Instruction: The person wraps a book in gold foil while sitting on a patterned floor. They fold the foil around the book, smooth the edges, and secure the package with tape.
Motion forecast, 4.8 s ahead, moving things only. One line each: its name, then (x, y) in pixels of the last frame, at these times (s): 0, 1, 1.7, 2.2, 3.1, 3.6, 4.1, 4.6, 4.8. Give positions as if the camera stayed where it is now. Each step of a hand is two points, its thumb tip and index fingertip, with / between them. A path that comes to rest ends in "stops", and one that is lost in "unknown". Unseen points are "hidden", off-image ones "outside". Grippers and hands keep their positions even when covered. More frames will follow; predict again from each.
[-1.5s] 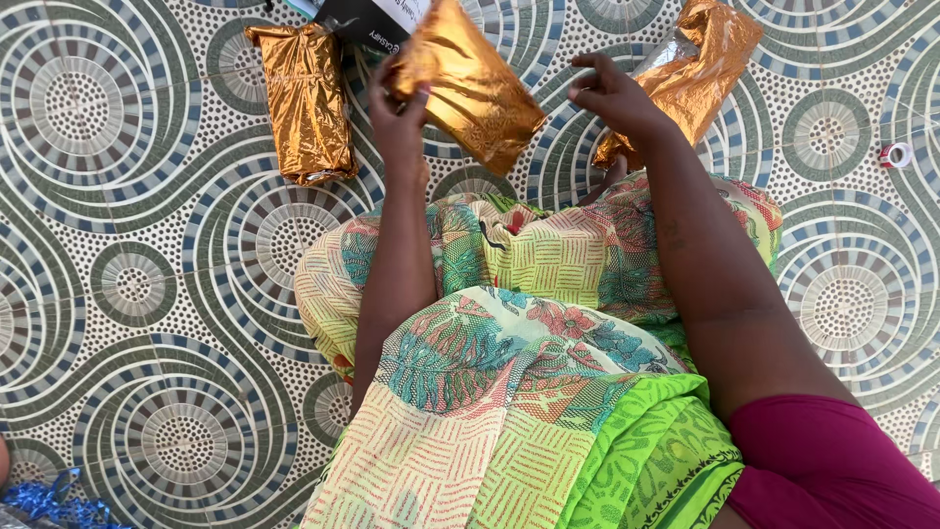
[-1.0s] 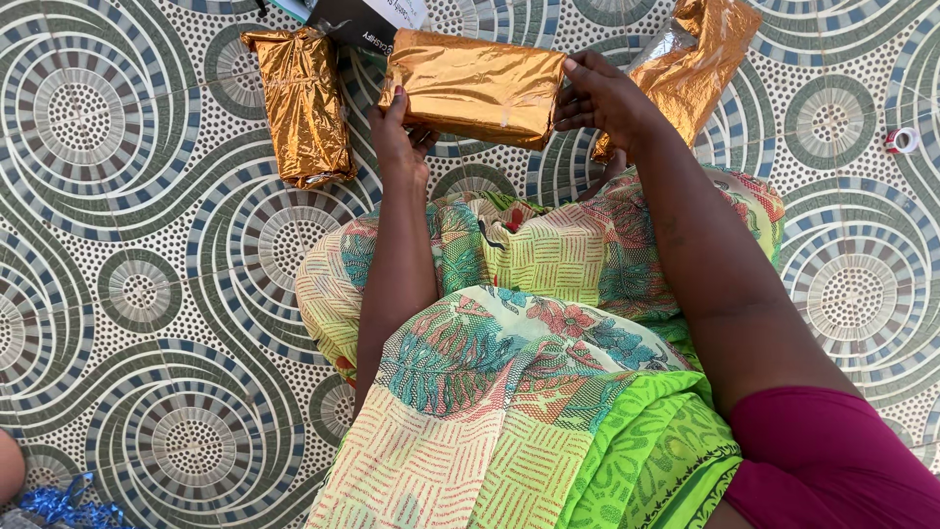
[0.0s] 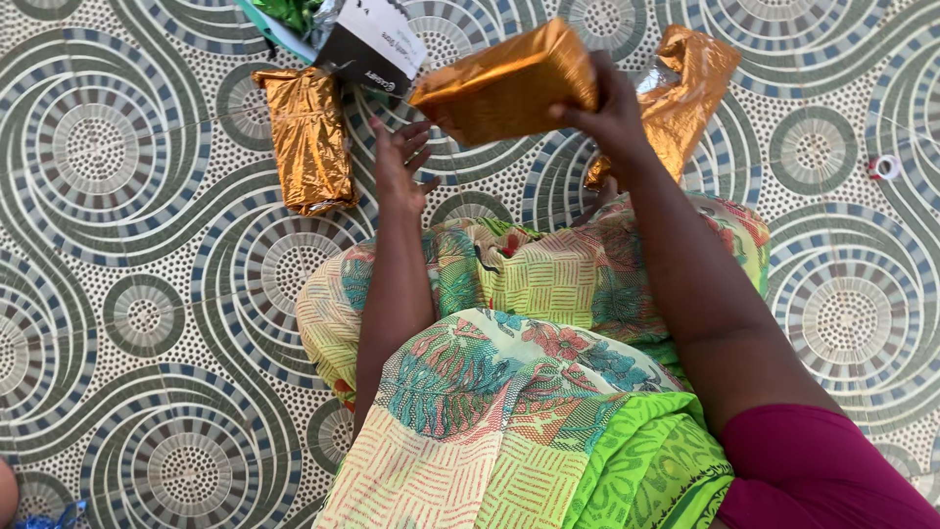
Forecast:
box neatly wrapped in gold foil: (507, 85) (893, 69) (610, 72) (646, 66) (637, 81) stops
crinkled, loosely folded gold foil package: (676, 103) (676, 103) (532, 154) (496, 169) (488, 169) stops
left hand: (371, 122)/(424, 127) (445, 150)/(445, 142) (444, 141)/(439, 134) (416, 140)/(413, 147) (431, 170)/(410, 147) (434, 178)/(413, 131) (440, 174)/(480, 139) stops
right hand: (551, 116)/(565, 72) (927, 74)/(938, 63) (655, 67)/(652, 69) (696, 71)/(692, 79) (534, 157)/(527, 154) (507, 134)/(510, 126) (506, 133)/(513, 127) (503, 140)/(510, 136) (503, 142)/(508, 140)

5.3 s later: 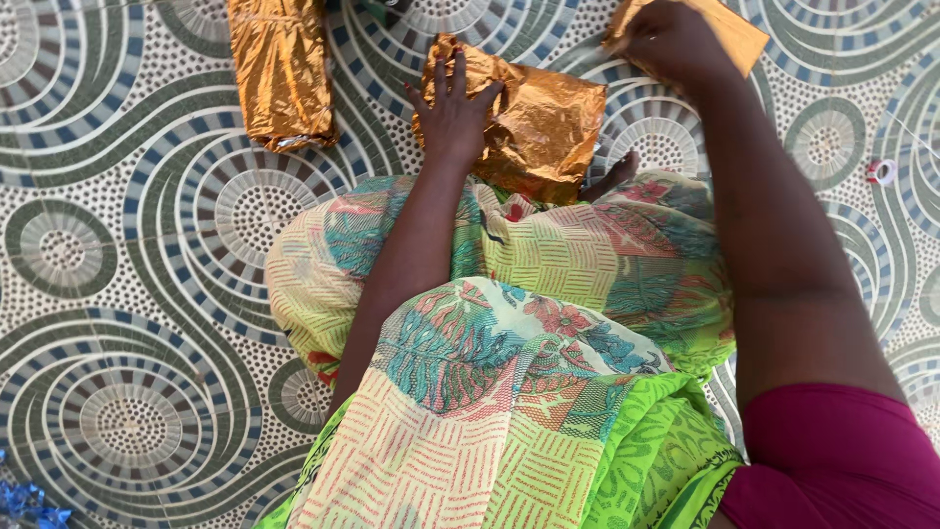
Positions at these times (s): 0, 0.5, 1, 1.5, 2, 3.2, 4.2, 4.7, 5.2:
left hand: (458, 120)/(498, 83) (455, 126)/(501, 84) (449, 122)/(499, 81) (453, 120)/(493, 82) (455, 117)/(489, 75) (462, 117)/(499, 72) (463, 129)/(496, 70) (478, 117)/(490, 69) (449, 113)/(488, 66)
right hand: (629, 54)/(631, 44) (701, 46)/(720, 46) (729, 45)/(734, 46) (501, 112)/(492, 95) (497, 124)/(493, 113) (783, 34)/(781, 37) (744, 69)/(755, 79) (781, 23)/(796, 17) (531, 149)/(514, 129)

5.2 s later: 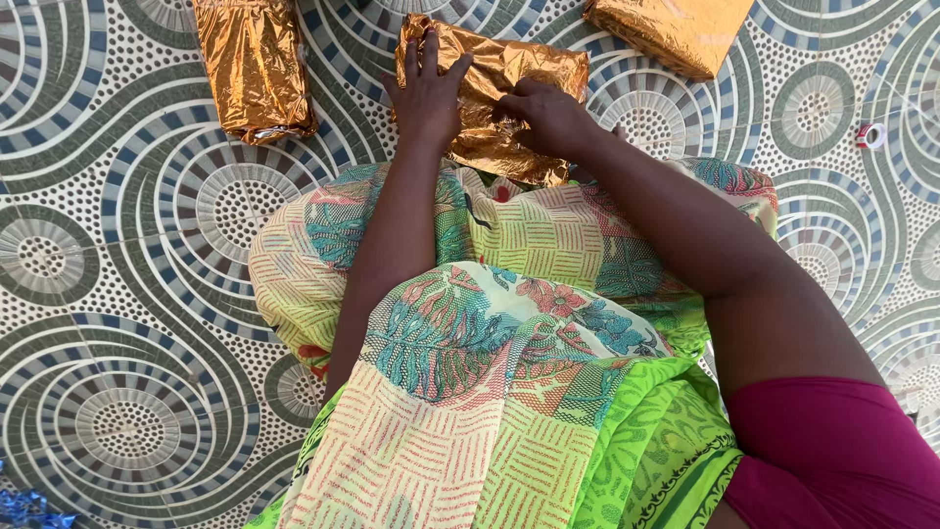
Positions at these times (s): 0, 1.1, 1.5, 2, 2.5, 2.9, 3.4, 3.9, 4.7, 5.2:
crinkled, loosely folded gold foil package: (492, 100) (500, 103) (497, 106) (497, 106) (496, 102) (499, 97) (490, 83) (491, 81) (494, 83) (493, 90)
left hand: (429, 102)/(467, 54) (460, 102)/(471, 51) (452, 117)/(472, 54) (451, 120)/(474, 51) (452, 121)/(472, 47) (465, 103)/(467, 42) (412, 81)/(393, 55) (412, 89)/(391, 62) (412, 88)/(394, 62) (412, 89)/(394, 53)
right hand: (513, 137)/(495, 116) (713, 1)/(710, 0) (724, 13)/(737, 13) (726, 17)/(762, 3) (752, 17)/(757, 4) outside (443, 95)/(427, 77) (432, 92)/(431, 79) (438, 92)/(437, 81) (515, 82)/(505, 69)

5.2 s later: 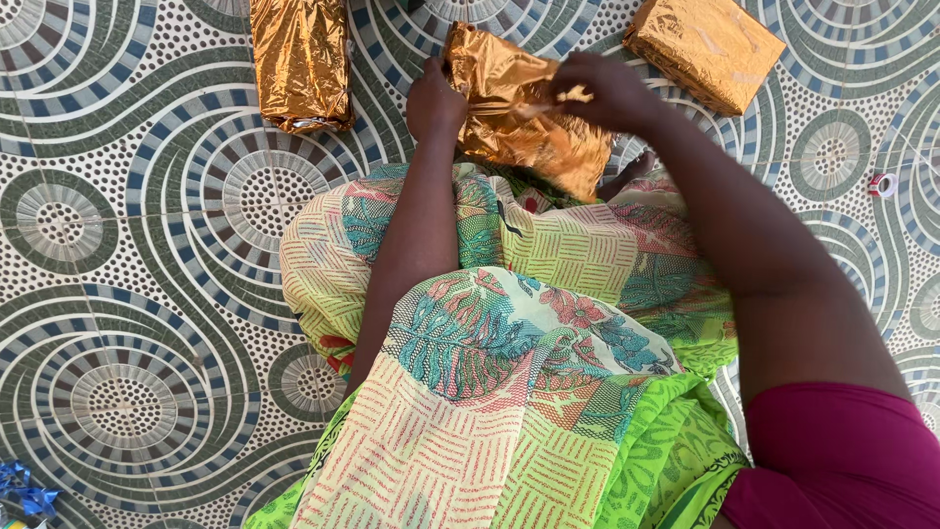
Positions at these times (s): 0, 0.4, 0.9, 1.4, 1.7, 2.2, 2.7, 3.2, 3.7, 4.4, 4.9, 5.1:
left hand: (449, 99)/(435, 62) (459, 89)/(443, 64) (449, 101)/(437, 66) (448, 100)/(426, 61) (439, 92)/(428, 69) (439, 87)/(435, 70) (441, 92)/(439, 75) stops
right hand: (557, 107)/(550, 93) (710, 29)/(723, 20) (723, 10)/(730, 5) unknown

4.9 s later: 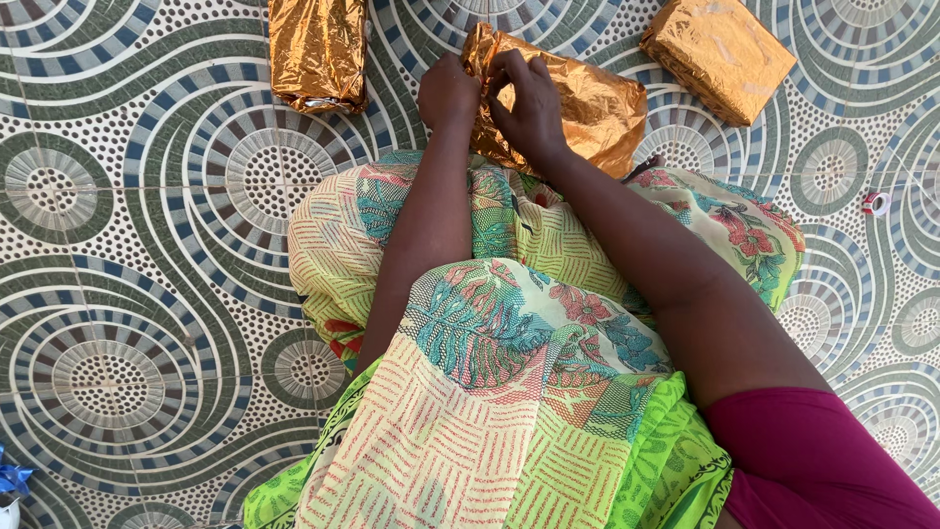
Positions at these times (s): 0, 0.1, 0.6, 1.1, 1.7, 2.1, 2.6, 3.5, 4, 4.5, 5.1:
crinkled, loosely folded gold foil package: (557, 106) (554, 103) (559, 100) (547, 120) (537, 129) (532, 129) (530, 129) (527, 125) (526, 128) (541, 118) (537, 105)
left hand: (475, 78)/(458, 74) (471, 77)/(458, 72) (470, 74)/(457, 69) (472, 76)/(455, 71) (461, 86)/(447, 88) (460, 87)/(443, 90) (456, 84)/(441, 87) (452, 83)/(440, 82) (453, 84)/(438, 86) (459, 76)/(445, 70) (474, 48)/(434, 60)
right hand: (493, 96)/(496, 74) (489, 106)/(496, 78) (525, 184)/(533, 160) (823, 13)/(841, 20) (864, 95)/(857, 97) (832, 116)/(825, 117) (840, 118)/(833, 119) (795, 123)/(805, 96) (823, 129)/(868, 102) (713, 74)/(711, 54) (587, 116)/(604, 85)

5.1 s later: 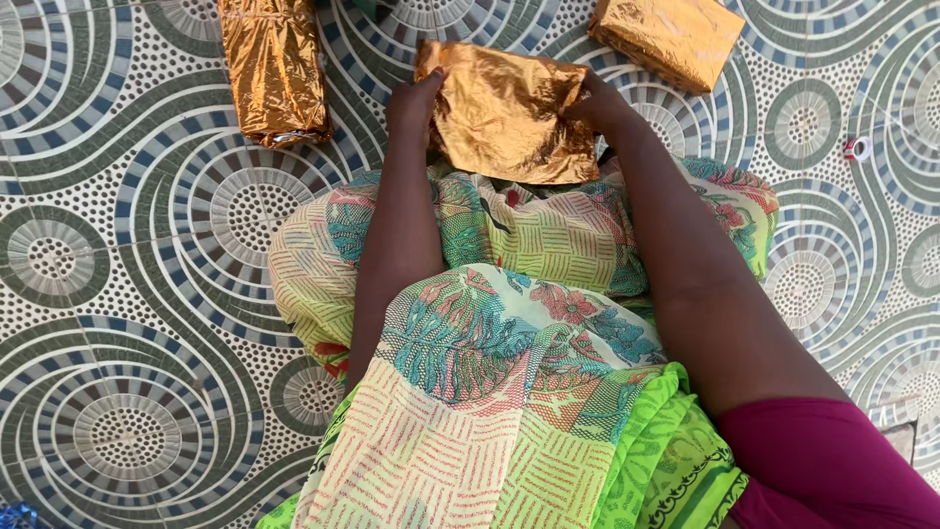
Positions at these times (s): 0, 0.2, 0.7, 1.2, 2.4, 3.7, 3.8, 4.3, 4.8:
crinkled, loosely folded gold foil package: (510, 112) (503, 102) (498, 96) (537, 64) (501, 116) (489, 100) (491, 101) (498, 97) (503, 95)
left hand: (438, 70)/(404, 87) (418, 51)/(411, 67) (383, 50)/(411, 55) (482, 71)/(490, 53) (508, 108)/(463, 11) (463, 77)/(443, 35) (463, 80)/(442, 37) (467, 75)/(444, 28) (474, 75)/(453, 29)
right hand: (560, 113)/(573, 79) (561, 106)/(580, 74) (534, 92)/(547, 39) (522, 129)/(519, 34) (484, 34)/(491, 16) (810, 68)/(812, 71) (827, 75)/(827, 76) (805, 175)/(810, 185) (889, 84)/(925, 63)

